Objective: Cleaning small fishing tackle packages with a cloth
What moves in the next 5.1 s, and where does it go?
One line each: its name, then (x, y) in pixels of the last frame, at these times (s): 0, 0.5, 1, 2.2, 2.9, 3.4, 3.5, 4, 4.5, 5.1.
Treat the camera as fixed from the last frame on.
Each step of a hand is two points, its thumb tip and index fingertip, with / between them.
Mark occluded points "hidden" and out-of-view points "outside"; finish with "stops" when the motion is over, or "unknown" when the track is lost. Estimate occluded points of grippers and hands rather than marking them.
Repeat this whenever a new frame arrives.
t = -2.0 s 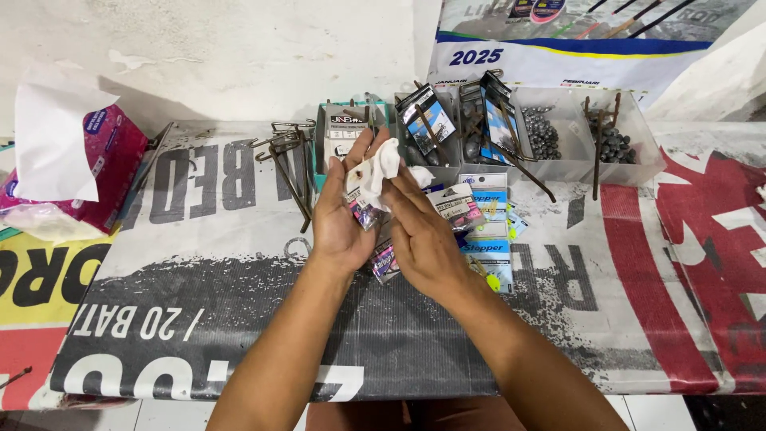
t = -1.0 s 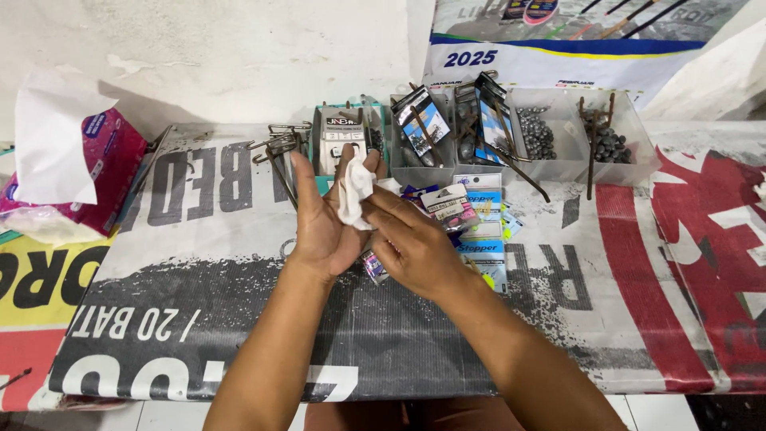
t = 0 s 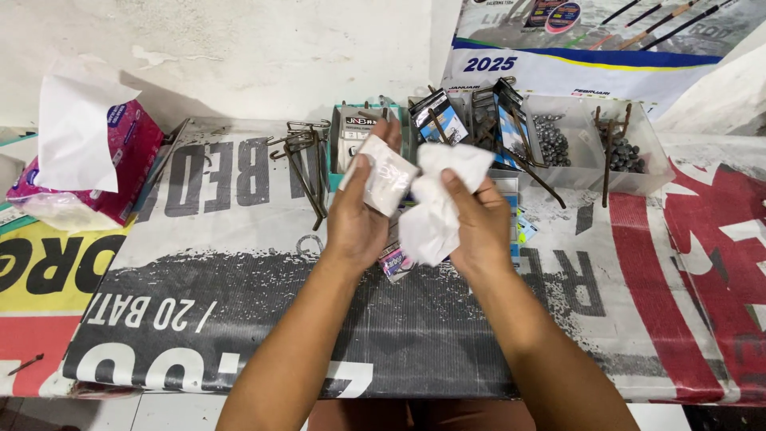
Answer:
white wiping tissue: (438, 201) (382, 185) (395, 173) (389, 174) (426, 206) (474, 160) (470, 161) (501, 177) (514, 156) (417, 181)
pink and white tackle packet: (381, 176) hidden hidden hidden (416, 158) (410, 177) (421, 182) (465, 207) (481, 215) (481, 215)
pink and white tackle packet: (395, 261) (395, 261) (395, 261) (395, 261) (395, 261) (395, 261) (395, 261) (395, 261) (407, 242) (391, 200)
left hand: (366, 155)/(382, 119) (355, 160)/(393, 139) (365, 163)/(403, 145) (355, 166)/(395, 159) (396, 165)/(407, 159) (389, 168)/(398, 167) (401, 175)/(411, 176) (405, 218)/(391, 220) (391, 225)/(391, 225) (382, 175)/(388, 173)
right hand: (444, 175)/(450, 167) (386, 223)/(367, 208) (408, 208)/(388, 188) (405, 206)/(390, 188) (423, 183)/(429, 184) (472, 155)/(476, 153) (464, 162)/(467, 160) (471, 192)/(490, 190) (525, 154)/(515, 169) (412, 211)/(427, 163)

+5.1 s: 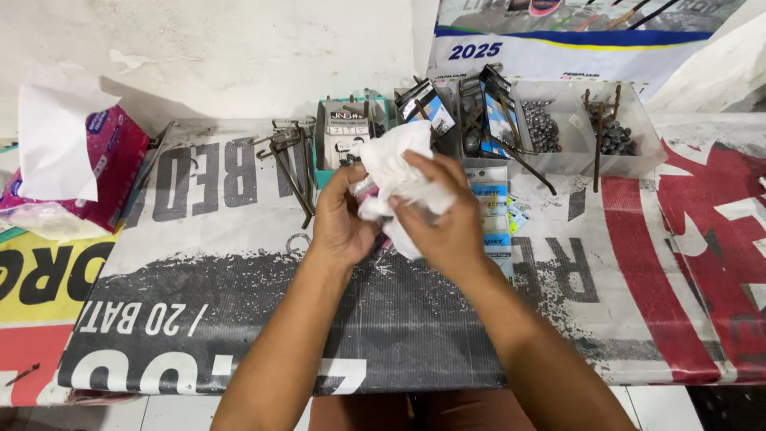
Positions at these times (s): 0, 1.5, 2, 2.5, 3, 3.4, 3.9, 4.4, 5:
white wiping tissue: (401, 174) (391, 165) (391, 169) (440, 155) (423, 166) (390, 186) (373, 178) (364, 206) (374, 218)
pink and white tackle packet: (365, 194) hidden hidden (423, 194) (397, 190) (354, 204) (362, 210) (357, 201) (351, 189)
left hand: (366, 169)/(373, 167) (365, 157)/(404, 157) (372, 156)/(407, 161) (413, 180)/(425, 161) (381, 168)/(392, 162) (333, 160)/(386, 156) (321, 158)/(390, 136) (337, 160)/(404, 142) (302, 156)/(392, 131)
right hand: (398, 204)/(410, 155) (415, 200)/(389, 162) (420, 192)/(384, 166) (452, 174)/(441, 148) (428, 165)/(423, 161) (415, 203)/(397, 174) (404, 207)/(375, 175) (393, 229)/(355, 202) (374, 233)/(373, 220)

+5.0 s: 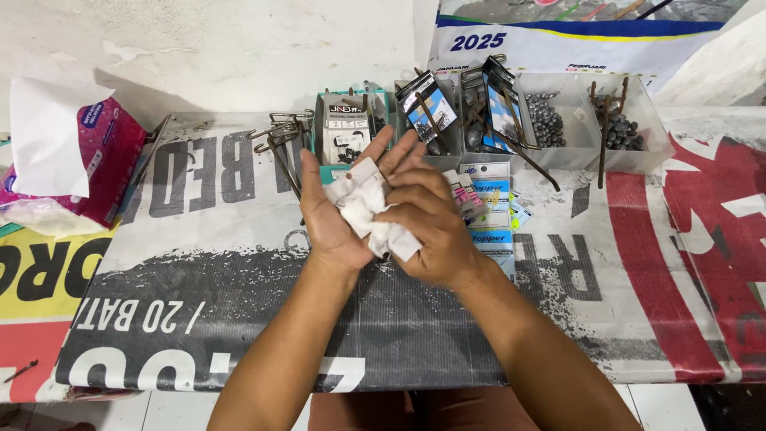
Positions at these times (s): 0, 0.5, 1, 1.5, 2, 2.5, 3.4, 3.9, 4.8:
white wiping tissue: (373, 215) (363, 199) (400, 173) (398, 184) (417, 172) (445, 164) (420, 168) (378, 168) (422, 145)
pink and white tackle packet: (349, 187) (345, 215) (354, 196) (362, 204) (393, 183) (396, 168) (378, 148) hidden hidden
left hand: (300, 152)/(392, 126) (310, 155)/(390, 132) (311, 150)/(390, 136) (352, 152)/(418, 170) (403, 183)/(409, 166) (398, 183)/(408, 167) (374, 181)/(379, 146) (392, 183)/(391, 165) (447, 196)/(405, 137)
right hand: (373, 231)/(372, 218) (374, 219)/(362, 185) (413, 185)/(412, 164) (397, 193)/(400, 178) (406, 190)/(425, 162) (451, 171)/(445, 165) (433, 189)/(423, 169) (388, 211)/(379, 166) (433, 184)/(423, 157)

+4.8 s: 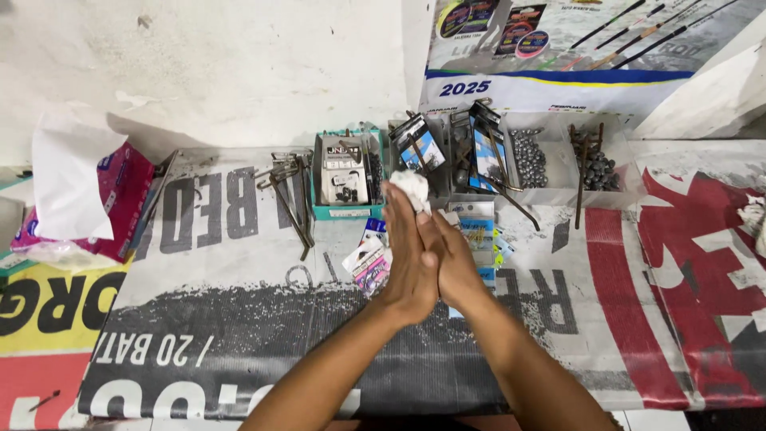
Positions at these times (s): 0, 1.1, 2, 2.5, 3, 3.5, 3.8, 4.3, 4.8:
white wiping tissue: (410, 189) (456, 227) (450, 200) (371, 210) (382, 194) (365, 224) (383, 198) (380, 209) (446, 260)
pink and white tackle packet: hidden (414, 218) (435, 230) stops
pink and white tackle packet: (369, 263) (369, 263) (382, 237) (391, 236) (400, 235) (395, 216) (389, 240) (391, 246) (400, 205)
left hand: (429, 253)/(394, 190) (411, 212)/(404, 213) (377, 226)/(376, 231) (370, 208)/(394, 201) (358, 193)/(408, 194) (337, 195)/(390, 178) (345, 209)/(387, 208) (318, 188)/(393, 190) (375, 201)/(371, 165)
right hand: (421, 226)/(412, 198) (429, 203)/(435, 229) (467, 202)/(462, 179) (386, 254)/(370, 219) (395, 244)/(385, 207) (398, 261)/(365, 239) (415, 243)/(385, 210) (406, 256)/(381, 217) (415, 217)/(425, 210)

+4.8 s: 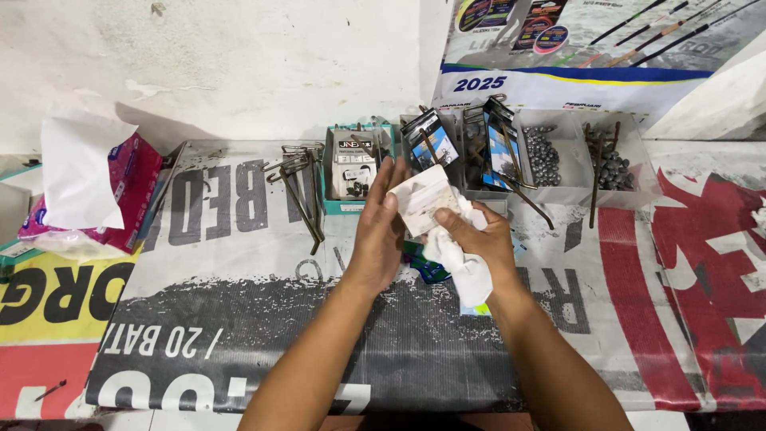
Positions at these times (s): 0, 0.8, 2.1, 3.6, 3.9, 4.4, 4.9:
white wiping tissue: (461, 257) (483, 188) (393, 216) (412, 200) (406, 205) stops
pink and white tackle packet: (424, 200) (418, 219) hidden hidden hidden hidden hidden
left hand: (393, 196)/(386, 160) (413, 206)/(428, 180) (368, 198)/(417, 181) (384, 190)/(429, 180) (379, 187)/(435, 184) (369, 187)/(439, 189) (376, 185)/(425, 181)
right hand: (430, 213)/(439, 206) (491, 192)/(505, 172) (404, 248)/(386, 233) (416, 232)/(403, 217) (415, 233)/(400, 221) (417, 241)/(397, 234) (412, 237)/(398, 223)

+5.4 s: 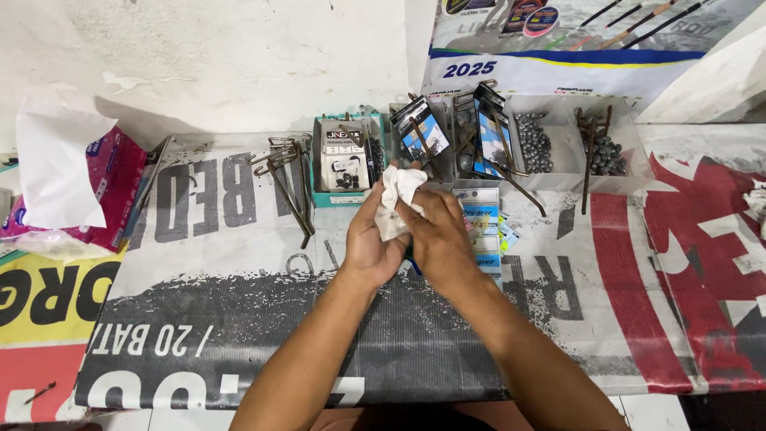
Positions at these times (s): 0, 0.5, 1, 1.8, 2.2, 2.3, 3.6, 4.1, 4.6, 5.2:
white wiping tissue: (397, 196) (379, 212) (457, 157) (450, 157) (434, 176) (429, 206) (449, 202) (428, 183) (379, 185) (473, 165)
pink and white tackle packet: hidden (381, 188) (400, 208) (413, 216) (410, 214) (408, 216) (401, 197) (402, 194) (403, 190) (430, 219)
left hand: (380, 181)/(400, 161) (356, 177)/(381, 154) (390, 187)/(410, 160) (405, 193)/(424, 183) (400, 185)/(426, 175) (401, 186)/(428, 175) (390, 186)/(404, 182) (411, 190)/(384, 158) (363, 176)/(403, 157) (420, 214)/(433, 187)
right hand: (405, 215)/(393, 201) (389, 247)/(370, 239) (455, 195)/(445, 174) (448, 191)/(440, 180) (433, 199)/(429, 178) (419, 211)/(415, 189) (445, 185)/(438, 191) (429, 209)/(427, 188) (387, 243)/(379, 209) (496, 175)/(492, 158)

